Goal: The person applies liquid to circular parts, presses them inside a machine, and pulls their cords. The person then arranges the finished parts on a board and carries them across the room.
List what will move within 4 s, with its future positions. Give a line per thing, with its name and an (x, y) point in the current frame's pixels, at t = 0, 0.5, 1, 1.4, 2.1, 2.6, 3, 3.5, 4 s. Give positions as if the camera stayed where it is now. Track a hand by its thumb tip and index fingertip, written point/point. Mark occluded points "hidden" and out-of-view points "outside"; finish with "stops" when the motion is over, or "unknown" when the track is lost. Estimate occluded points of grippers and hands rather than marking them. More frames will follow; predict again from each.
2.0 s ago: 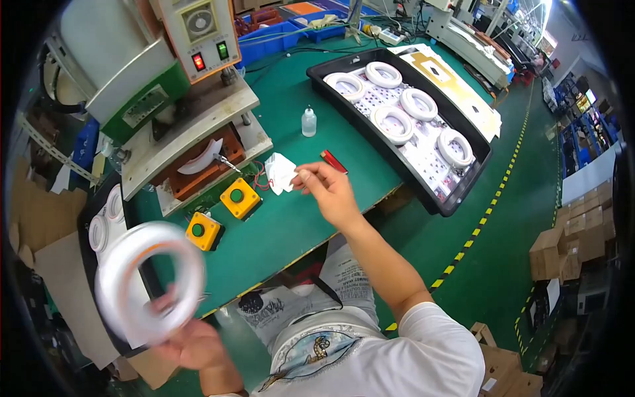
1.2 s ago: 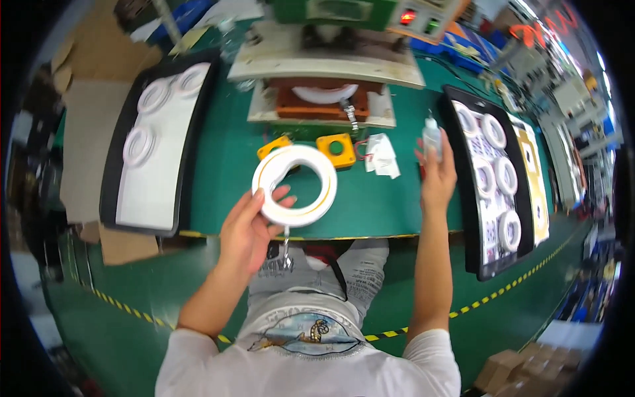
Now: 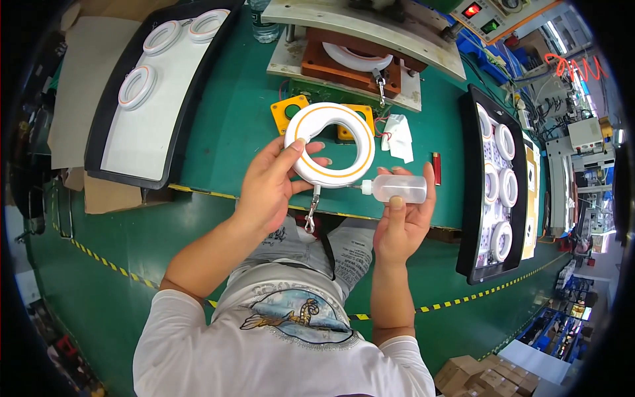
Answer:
small clear squeeze bottle: (397, 189) (394, 184) (394, 184) (421, 187) (405, 177) (404, 178) (425, 185) (385, 196) (383, 194)
left hand: (297, 140)/(310, 136) (298, 142)/(311, 137) (298, 142)/(311, 136) (289, 137)/(306, 135) (288, 136)/(306, 136) (289, 137)/(308, 136) (298, 150)/(310, 140) (308, 153)/(310, 139) (306, 154)/(312, 139)
right hand: (395, 197)/(427, 166) (395, 191)/(423, 161) (394, 190)/(421, 161) (428, 195)/(452, 166) (409, 184)/(428, 154) (405, 182)/(426, 154) (429, 188)/(450, 166) (380, 207)/(422, 174) (377, 202)/(417, 172)

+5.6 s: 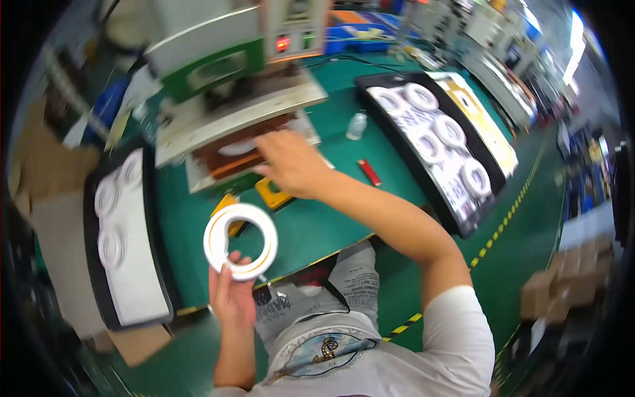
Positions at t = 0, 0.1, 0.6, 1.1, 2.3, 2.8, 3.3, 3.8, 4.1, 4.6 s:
white ring-shaped retractable leash: (240, 241) (235, 244) (215, 254) (269, 228) (252, 147) (250, 142) (250, 139) (250, 139) hidden hidden
white ring-shaped retractable leash: (238, 148) (243, 144) (268, 169) (333, 220) (333, 219) (333, 219) (333, 219) (333, 219) (333, 219) (317, 227)
left hand: (222, 266)/(222, 246) (215, 272)/(214, 253) (200, 284)/(197, 264) (248, 253)/(246, 233) (230, 168)/(224, 151) (241, 162)/(232, 168) (232, 216)/(213, 184) (234, 236)/(215, 207) (239, 249)/(223, 221) (281, 265)/(271, 244)
right hand: (272, 170)/(270, 144) (247, 155)/(260, 146) (278, 210)/(273, 189) (341, 255)/(339, 238) (285, 130)/(283, 129) (268, 120)/(265, 116) (302, 153)/(302, 139) (280, 208)/(279, 187) (293, 223)/(292, 199) (325, 267)/(323, 248)

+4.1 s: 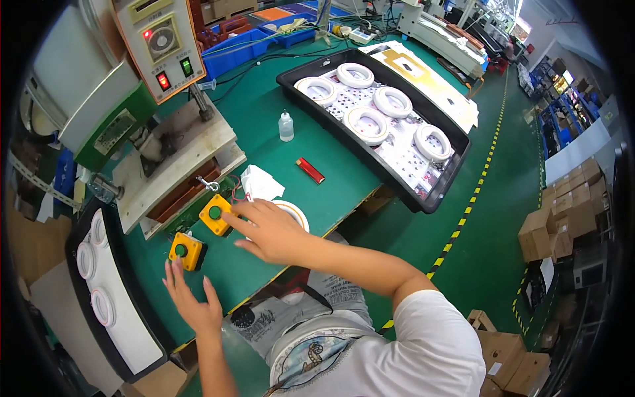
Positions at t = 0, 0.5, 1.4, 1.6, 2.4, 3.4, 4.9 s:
white ring-shaped retractable leash: (284, 220) (269, 242) (174, 285) (104, 316) (305, 217) (409, 153) (413, 170)
white and grey paperboard sheet: (69, 323) (69, 323) (69, 323) (69, 323) (69, 323) (69, 323) (105, 373)
left hand: (202, 282)/(177, 262) (244, 288)/(231, 269) (158, 311)/(160, 289) (113, 345)/(105, 325) (258, 297)/(247, 271) (127, 372)/(117, 365) (132, 346)/(134, 346)
right hand: (242, 245)/(233, 222) (288, 278)/(278, 262) (300, 274)/(306, 270) (344, 232)/(345, 228) (341, 247)/(328, 234) (408, 170)/(411, 166) (243, 333)/(213, 290)

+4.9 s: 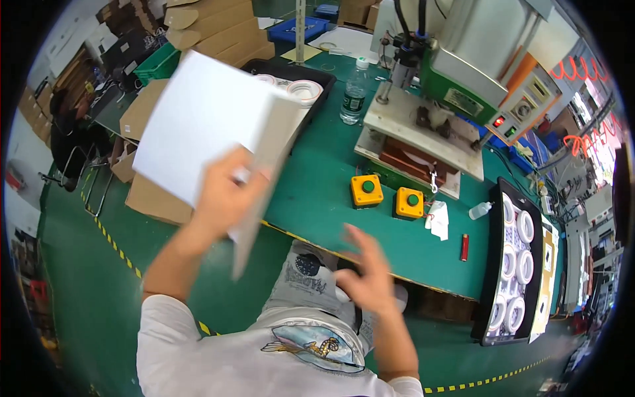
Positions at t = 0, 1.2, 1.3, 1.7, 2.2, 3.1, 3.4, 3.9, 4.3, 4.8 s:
white and grey paperboard sheet: (213, 144) (533, 325) (524, 311) (524, 287) (514, 272) (515, 267) (512, 268) (510, 266) (509, 267) (503, 267)
left hand: (262, 172)/(258, 174) (361, 330)/(376, 320) (359, 324)/(372, 314) (354, 312)/(366, 304) (352, 307)/(364, 299) (352, 306)/(363, 298) (353, 309)/(364, 301) (350, 309)/(361, 301) (351, 308)/(362, 301) (353, 296)/(359, 289)
right hand: (340, 274)/(363, 231) (526, 336)/(529, 326) (526, 328)/(531, 321) (524, 329)/(532, 319) (516, 320)/(536, 323) (488, 327)/(509, 309) (515, 310)/(523, 315) (531, 300)/(524, 312) (518, 281)/(520, 279) (517, 223)/(514, 208)

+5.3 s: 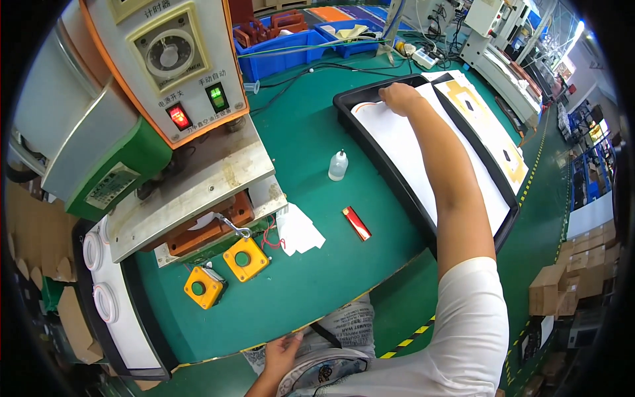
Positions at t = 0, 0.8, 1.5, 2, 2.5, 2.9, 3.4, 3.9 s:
white ring-shaped retractable leash: (202, 220) (202, 220) (202, 220) (202, 220) (212, 196) (229, 315) (244, 320) (231, 325)
white and grey paperboard sheet: (429, 161) (447, 171) (437, 175) stops
left hand: (299, 337)/(300, 327) (299, 340)/(300, 327) (248, 363)/(243, 351) (143, 339)/(138, 326) (209, 342)/(204, 328) (219, 339)/(213, 313) (232, 336)/(227, 316) (204, 338)/(205, 319)
right hand: (392, 102)/(388, 101) (389, 124)/(394, 118) (259, 305)/(251, 299) (247, 275)/(232, 260) (222, 207)/(233, 197) (259, 345)/(244, 332) (272, 347)/(257, 338) (284, 343)/(290, 337)

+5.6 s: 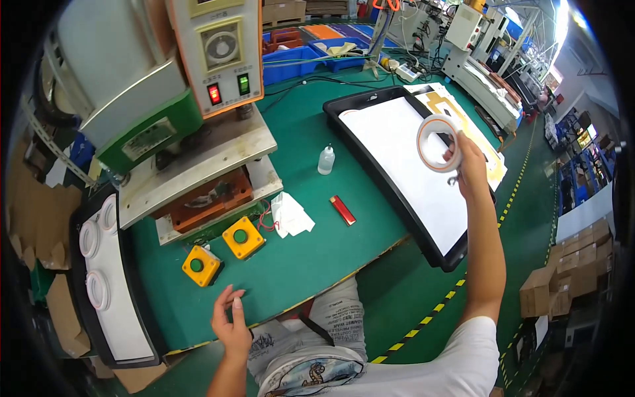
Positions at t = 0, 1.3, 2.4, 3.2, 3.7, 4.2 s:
white ring-shaped retractable leash: (440, 144) (404, 110) stops
white ring-shaped retractable leash: (97, 289) (97, 289) (100, 287) (243, 304) (281, 322) (137, 323)
left hand: (236, 300)/(230, 287) (247, 305)/(242, 295) (111, 303)/(99, 282) (268, 339)/(253, 320) (246, 330)/(251, 312) (160, 366)/(149, 337)
right hand: (462, 134)/(451, 140) (415, 140)/(417, 126) (289, 293)/(281, 287) (267, 309)/(262, 275) (290, 288)/(279, 289) (304, 267)/(302, 260)

